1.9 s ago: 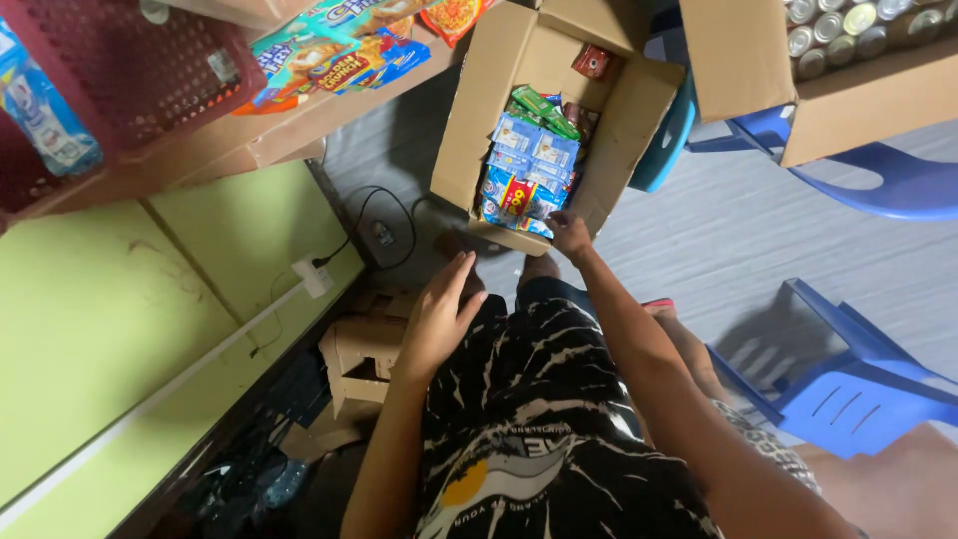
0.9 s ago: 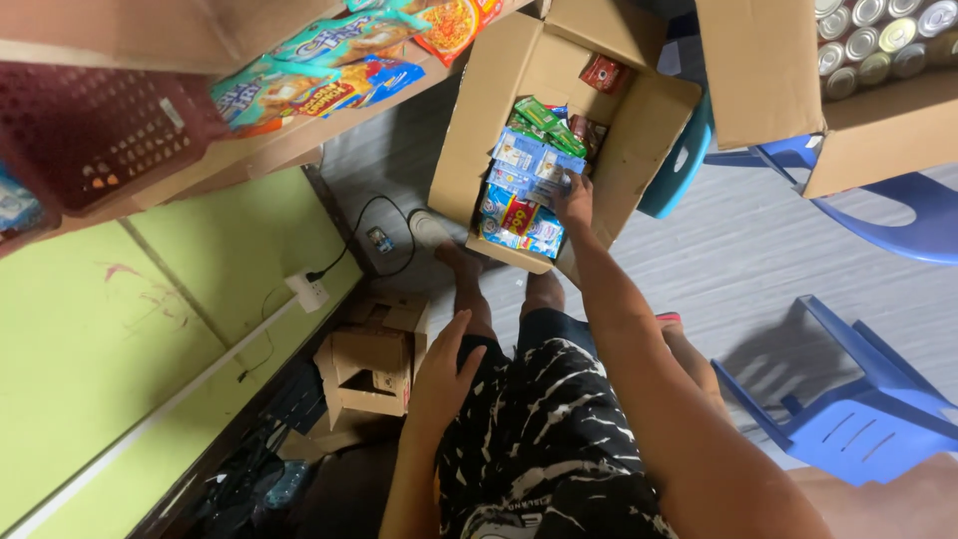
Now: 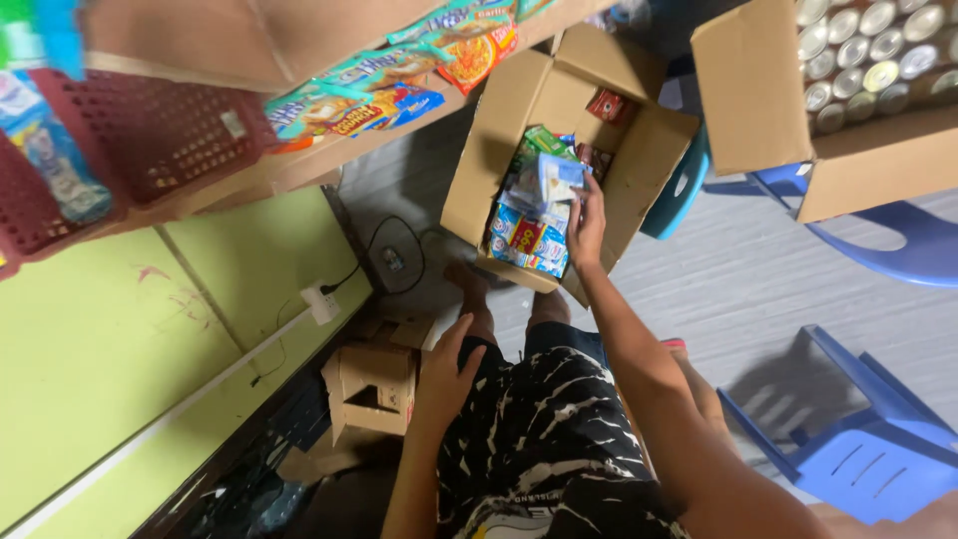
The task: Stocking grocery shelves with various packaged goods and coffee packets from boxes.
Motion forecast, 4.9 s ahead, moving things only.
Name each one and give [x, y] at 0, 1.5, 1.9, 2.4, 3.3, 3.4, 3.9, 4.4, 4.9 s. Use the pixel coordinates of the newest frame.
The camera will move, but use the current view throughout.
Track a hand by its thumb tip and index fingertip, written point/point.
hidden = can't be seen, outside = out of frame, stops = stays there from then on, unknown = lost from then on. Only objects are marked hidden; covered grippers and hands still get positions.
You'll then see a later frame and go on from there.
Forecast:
light blue Nescafe sachet strip: [549, 180] [369, 495] [308, 525] [311, 488] [263, 412] [271, 427] [313, 473] [320, 473] [335, 450]
left hand: [481, 348]/[469, 315] [376, 466]/[350, 458] [325, 487]/[306, 491] [374, 442]/[353, 406] [196, 376]/[178, 349] [245, 375]/[233, 348] [341, 460]/[331, 399] [363, 447]/[341, 402] [372, 425]/[356, 386]
right hand: [577, 198]/[582, 183] [423, 441]/[423, 401] [378, 464]/[377, 449] [355, 449]/[356, 437] [440, 431]/[442, 403] [424, 453]/[426, 426] [376, 425]/[391, 402] [367, 428]/[373, 414] [379, 381]/[381, 370]

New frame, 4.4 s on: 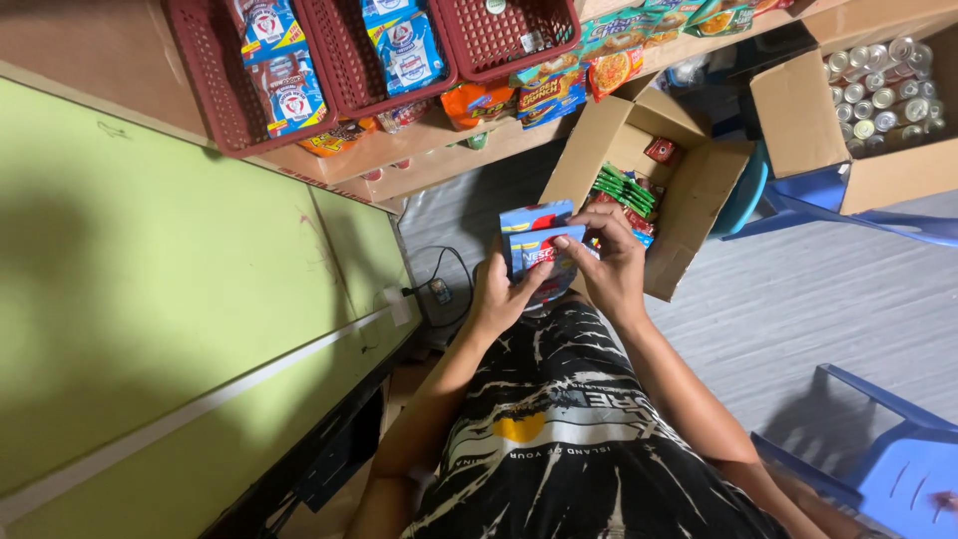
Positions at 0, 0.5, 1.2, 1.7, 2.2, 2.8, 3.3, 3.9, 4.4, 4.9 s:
light blue Nescafe sachet strip: [540, 246] [539, 246] [444, 234] [477, 263] [487, 254] [495, 235] [483, 253] [440, 256] [463, 239] [485, 271]
left hand: [547, 263]/[529, 227] [546, 257]/[527, 234] [392, 207]/[377, 187] [440, 228]/[411, 205] [469, 253]/[471, 227] [486, 255]/[473, 219] [453, 246]/[436, 217] [412, 253]/[418, 232] [405, 270]/[413, 240] [497, 298]/[466, 243]
right hand: [558, 241]/[570, 223] [570, 205]/[570, 199] [541, 299]/[539, 271] [549, 295]/[538, 291] [531, 250]/[511, 218] [496, 280]/[512, 214] [513, 251]/[488, 247] [484, 277]/[479, 222] [502, 249]/[509, 222] [491, 298]/[478, 229]

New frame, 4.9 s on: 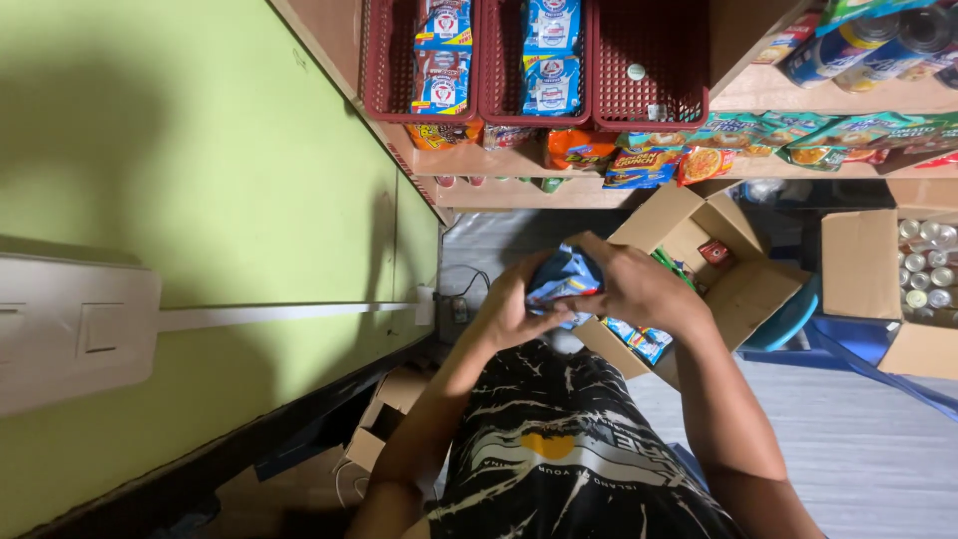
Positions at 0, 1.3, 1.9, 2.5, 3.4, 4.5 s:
light blue Nescafe sachet strip: [564, 283] [595, 285] [633, 287] [697, 291] [708, 262] outside
left hand: [567, 311]/[553, 255] [601, 303]/[575, 261] [644, 319]/[602, 247] [717, 315]/[684, 252] [742, 308]/[681, 243] outside
right hand: [565, 308]/[568, 245] [608, 264]/[619, 254] [661, 245]/[663, 245] [757, 243]/[736, 219] [733, 230]/[723, 189] [687, 251]/[677, 215]

